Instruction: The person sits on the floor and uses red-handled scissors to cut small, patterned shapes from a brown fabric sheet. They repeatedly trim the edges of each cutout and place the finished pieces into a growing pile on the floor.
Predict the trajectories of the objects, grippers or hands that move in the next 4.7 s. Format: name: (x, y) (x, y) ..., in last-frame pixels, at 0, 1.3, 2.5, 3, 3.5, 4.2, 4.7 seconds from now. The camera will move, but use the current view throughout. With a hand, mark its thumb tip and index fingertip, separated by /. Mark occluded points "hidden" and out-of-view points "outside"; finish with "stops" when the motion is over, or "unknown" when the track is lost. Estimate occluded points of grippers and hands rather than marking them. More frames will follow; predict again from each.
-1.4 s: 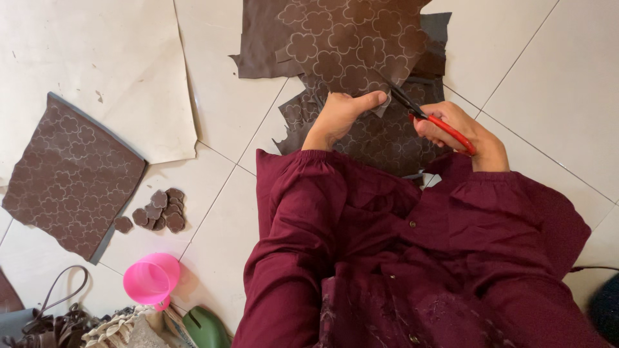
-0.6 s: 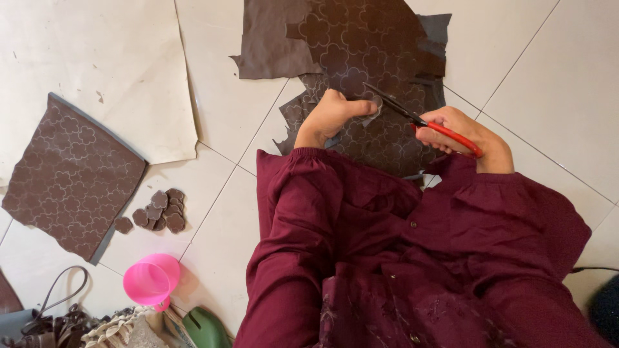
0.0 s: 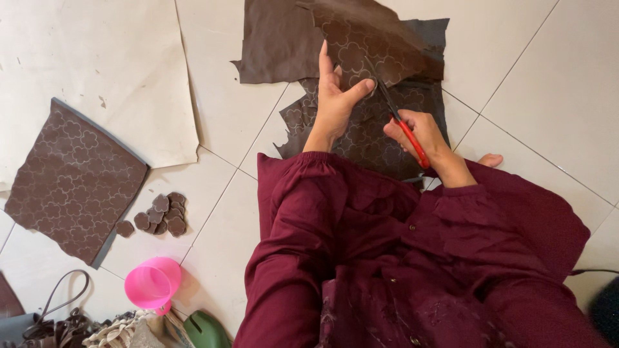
red-handled scissors: (398, 118) (399, 113) (402, 119) (410, 118) (416, 118) (400, 112) (389, 113)
brown flower-patterned fabric sheet: (372, 46) (379, 56) (395, 61) (401, 58) (405, 62) (400, 66) (396, 66)
left hand: (372, 84)/(332, 33) (378, 84)/(361, 67) (381, 92)/(372, 42) (383, 95)/(378, 43) (379, 101)/(381, 48) (383, 87)/(356, 36) (368, 69)/(369, 72)
right hand: (378, 123)/(390, 131) (384, 117)/(389, 132) (402, 119)/(396, 138) (410, 122)/(410, 138) (415, 127)/(420, 139) (385, 117)/(392, 127) (383, 119)/(378, 133)

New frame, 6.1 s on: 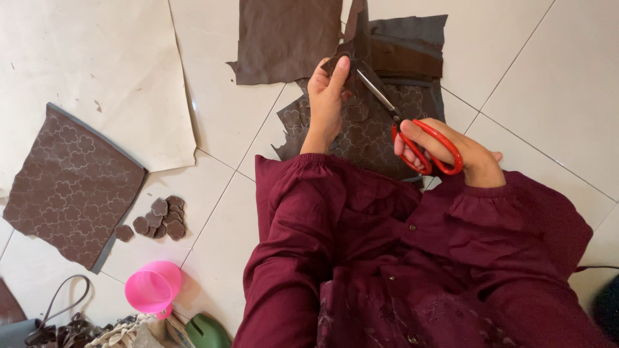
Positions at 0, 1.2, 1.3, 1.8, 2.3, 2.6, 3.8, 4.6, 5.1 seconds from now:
red-handled scissors: (399, 122) (393, 114) (393, 114) (403, 133) (447, 215) (460, 234) (477, 236) (477, 231) (448, 237)
brown flower-patterned fabric sheet: (358, 46) (371, 52) (381, 53) (384, 63) (465, 152) (479, 164) (466, 184) (389, 139) (405, 146)
left hand: (344, 59)/(346, 65) (348, 62)/(353, 66) (348, 61)/(355, 64) (353, 79)/(356, 76) (406, 184)/(407, 180) (423, 211)/(421, 208) (422, 221)/(443, 192) (378, 176)/(369, 131) (409, 186)/(386, 140)
right hand: (404, 119)/(403, 155) (395, 119)/(392, 141) (396, 118)/(393, 140) (412, 138)/(400, 156) (454, 250)/(426, 227) (463, 275)/(438, 235) (459, 270)/(461, 228) (479, 276)/(455, 232) (458, 280)/(425, 236)

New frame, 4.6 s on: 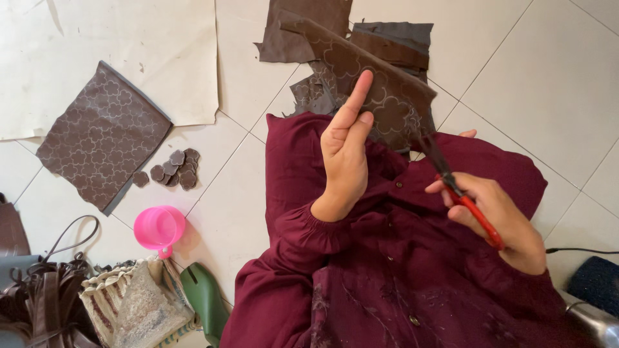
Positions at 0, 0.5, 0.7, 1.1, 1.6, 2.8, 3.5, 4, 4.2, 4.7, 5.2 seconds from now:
red-handled scissors: (451, 184) (426, 188) (432, 189) (437, 183) (422, 183) (417, 178) stops
brown flower-patterned fabric sheet: (379, 85) (391, 93) (399, 102) (407, 98) (397, 103) (392, 95) stops
left hand: (369, 118)/(363, 77) (393, 128)/(377, 89) (397, 129)/(383, 93) (401, 135)/(384, 87) (404, 137)/(387, 100) (408, 140)/(392, 111) (409, 140)/(393, 111) (410, 144)/(392, 114) stops
right hand: (450, 213)/(434, 193) (432, 216)/(408, 197) (438, 213)/(413, 197) (439, 210)/(417, 195) (422, 211)/(403, 187) (419, 200)/(395, 173) (423, 199)/(394, 176) (426, 201)/(390, 180) (426, 200)/(391, 180) (426, 200)/(392, 176) (425, 201)/(396, 181)

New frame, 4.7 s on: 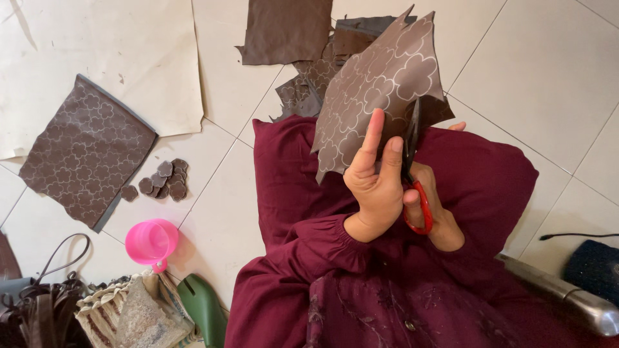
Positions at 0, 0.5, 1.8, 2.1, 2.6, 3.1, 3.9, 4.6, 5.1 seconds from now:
red-handled scissors: (408, 172) (408, 173) (412, 170) (415, 170) (420, 167) (423, 167) (426, 169) (469, 164) (480, 147)
brown flower-patterned fabric sheet: (380, 90) (380, 90) (380, 92) (381, 91) (382, 90) (383, 93) (384, 92) (371, 93) (411, 131)
left hand: (398, 143)/(377, 114) (397, 145)/(376, 115) (399, 150)/(376, 120) (398, 150)/(376, 118) (399, 148)/(379, 115) (398, 146)/(379, 115) (395, 142)/(381, 109) (360, 124)/(357, 96) (402, 155)/(385, 122)
right hand: (419, 199)/(384, 174) (418, 201)/(388, 180) (414, 195)/(400, 178) (416, 196)/(405, 181) (424, 196)/(411, 179) (427, 195)/(416, 184) (428, 194)/(422, 192) (472, 196)/(440, 187) (417, 162)/(435, 156)

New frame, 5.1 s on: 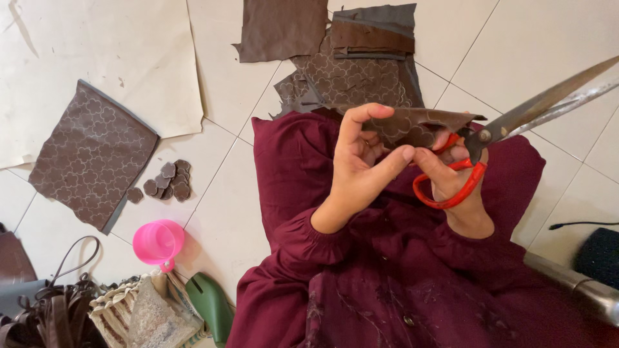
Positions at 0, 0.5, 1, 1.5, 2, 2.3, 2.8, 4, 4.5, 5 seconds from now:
red-handled scissors: (484, 137) (458, 165) (481, 181) (461, 181) (459, 184) (462, 191) (460, 194) (458, 198) (451, 201) (438, 191)
brown flower-patterned fabric sheet: (411, 124) (393, 116) (390, 116) (376, 121) (391, 140) (403, 144) (406, 145) (409, 142) (412, 139) (411, 132)
left hand: (403, 149)/(384, 116) (381, 129)/(372, 98) (379, 128)/(372, 97) (385, 138)/(383, 99) (388, 157)/(398, 122) (391, 165)/(405, 133) (390, 166)/(407, 133) (393, 165)/(414, 131) (393, 164)/(415, 127) (391, 158)/(412, 118)
right hand: (419, 155)/(438, 148) (441, 194)/(430, 167) (467, 213)/(478, 194) (444, 203)/(456, 191) (445, 208)/(455, 197) (452, 214)/(459, 206) (457, 216)/(463, 215) (461, 221)/(459, 212) (446, 218)/(452, 218) (442, 216)/(442, 216)

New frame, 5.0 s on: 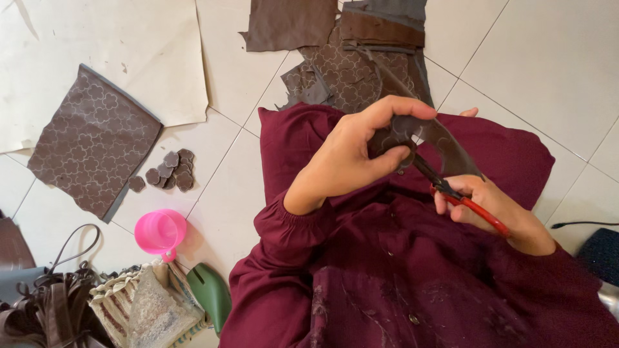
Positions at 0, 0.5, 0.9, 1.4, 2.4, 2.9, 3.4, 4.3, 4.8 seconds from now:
red-handled scissors: (444, 188) (469, 140) (445, 107) (442, 124) (482, 167) (479, 166) (473, 167) (462, 159) (481, 121)
brown flower-patterned fabric sheet: (424, 126) (410, 103) (423, 98) (415, 97) (399, 105) (402, 107) (400, 107) (384, 81) (363, 72)
small brown flower cutout: hidden hidden hidden hidden hidden hidden hidden (389, 133) (422, 137)
left hand: (401, 152)/(426, 111) (412, 116)/(395, 58) (412, 110)/(401, 79) (402, 107)/(389, 83) (404, 140)/(425, 87) (403, 142)/(425, 90) (404, 144)/(431, 94) (395, 136)/(427, 75) (428, 138)/(425, 101)
right hand: (448, 212)/(446, 212) (439, 160)/(432, 144) (411, 118)/(417, 116) (417, 138)/(421, 138) (471, 198)/(492, 191) (470, 197)/(492, 190) (459, 195)/(485, 187) (446, 184)/(494, 179) (447, 144)/(445, 135)

